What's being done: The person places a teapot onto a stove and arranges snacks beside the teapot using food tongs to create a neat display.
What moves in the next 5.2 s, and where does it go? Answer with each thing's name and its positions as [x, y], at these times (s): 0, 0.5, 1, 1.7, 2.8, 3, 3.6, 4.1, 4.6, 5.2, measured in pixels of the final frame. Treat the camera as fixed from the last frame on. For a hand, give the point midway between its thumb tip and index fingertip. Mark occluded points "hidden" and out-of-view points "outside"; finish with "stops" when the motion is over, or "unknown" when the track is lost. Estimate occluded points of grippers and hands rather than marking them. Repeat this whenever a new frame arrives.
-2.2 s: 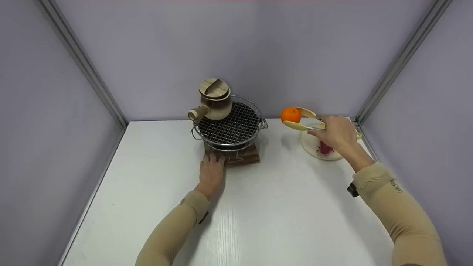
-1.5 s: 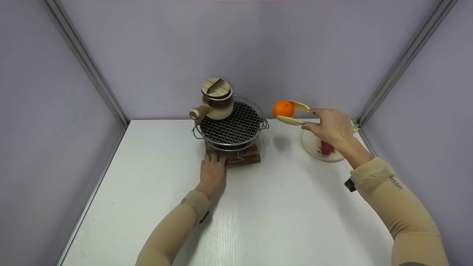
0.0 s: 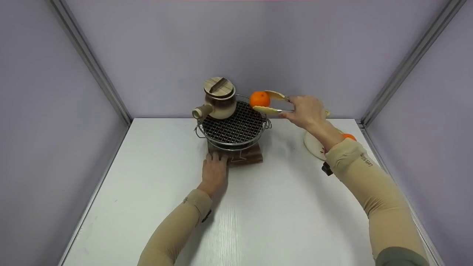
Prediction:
yellow-tipped food tongs: [287, 106] [282, 106] [274, 107] [272, 108] [279, 108] [281, 108] [289, 108] [297, 110] [306, 112] [318, 116]
orange mandarin: [259, 100] [256, 101] [249, 102] stops
right hand: [283, 110] [276, 109] [268, 109] [267, 110] [272, 109] [274, 108] [282, 111] [293, 111] [301, 112] [312, 117]

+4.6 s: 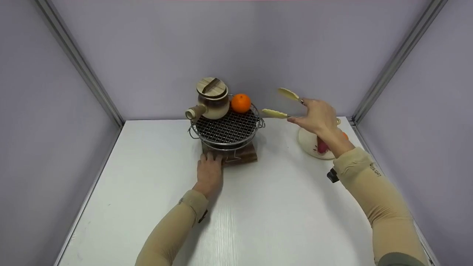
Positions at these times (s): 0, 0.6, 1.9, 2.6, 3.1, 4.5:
yellow-tipped food tongs: [299, 110] [310, 114] [336, 127] [342, 136] [350, 143] [362, 152]
right hand: [294, 111] [305, 115] [329, 127] [336, 136] [345, 142] [359, 152]

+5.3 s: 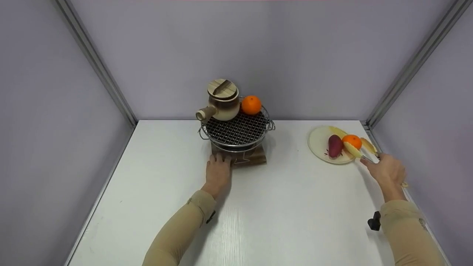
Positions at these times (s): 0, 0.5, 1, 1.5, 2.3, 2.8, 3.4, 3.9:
yellow-tipped food tongs: [372, 158] [373, 157] [374, 158] [376, 158] [372, 153] [366, 151] [361, 147] [354, 144]
orange mandarin: [352, 143] [352, 143] [353, 143] [353, 141] [346, 135] [337, 133] [328, 130] [319, 127]
right hand: [367, 161] [368, 159] [369, 158] [370, 156] [367, 151] [361, 149] [354, 144] [348, 143]

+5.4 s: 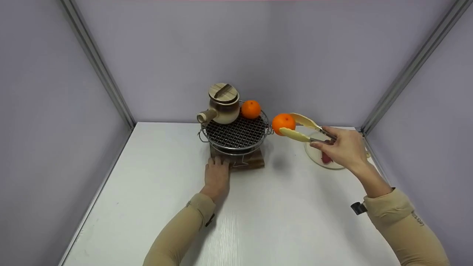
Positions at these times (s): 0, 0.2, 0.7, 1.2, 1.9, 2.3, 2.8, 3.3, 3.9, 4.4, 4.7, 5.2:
yellow-tipped food tongs: [321, 136] [315, 135] [298, 134] [284, 133] [265, 134] [262, 136] [262, 138] [265, 139] [275, 137] [287, 137] [295, 138] [304, 140]
orange mandarin: [284, 124] [278, 124] [260, 126] [247, 128] [230, 132] stops
right hand: [314, 136] [308, 136] [290, 135] [278, 135] [259, 136] [256, 137] [256, 139] [260, 138] [269, 137] [282, 136] [290, 136] [300, 138]

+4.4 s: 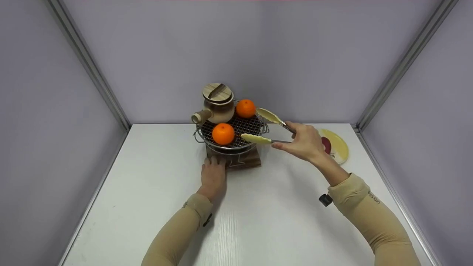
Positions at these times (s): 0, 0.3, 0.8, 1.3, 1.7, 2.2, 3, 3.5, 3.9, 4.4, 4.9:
yellow-tipped food tongs: [282, 135] [290, 136] [299, 137] [307, 140] [314, 143] [319, 146] [325, 150] [330, 152] [334, 155] [337, 157] [338, 157]
right hand: [277, 134] [285, 134] [295, 136] [304, 140] [310, 144] [316, 146] [323, 150] [328, 152] [331, 156] [335, 158] [336, 163]

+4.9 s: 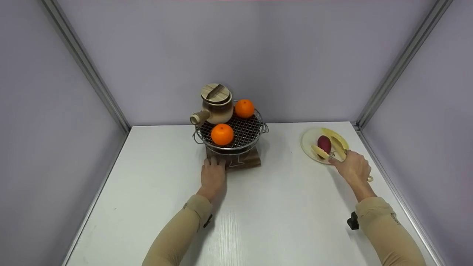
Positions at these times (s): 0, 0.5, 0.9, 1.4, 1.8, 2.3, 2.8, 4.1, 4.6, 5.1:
yellow-tipped food tongs: [338, 155] [338, 155] [339, 156] [340, 155] [340, 154] [339, 151] [337, 148] [328, 139] [322, 136] [314, 134]
purple sweet potato: [324, 146] [323, 144] [321, 143] [321, 141] [319, 139] [316, 133] [312, 128] [296, 121] [288, 120] [278, 121]
right hand: [336, 161] [336, 162] [336, 162] [338, 162] [336, 158] [335, 150] [333, 145] [322, 139] [315, 136] [307, 135]

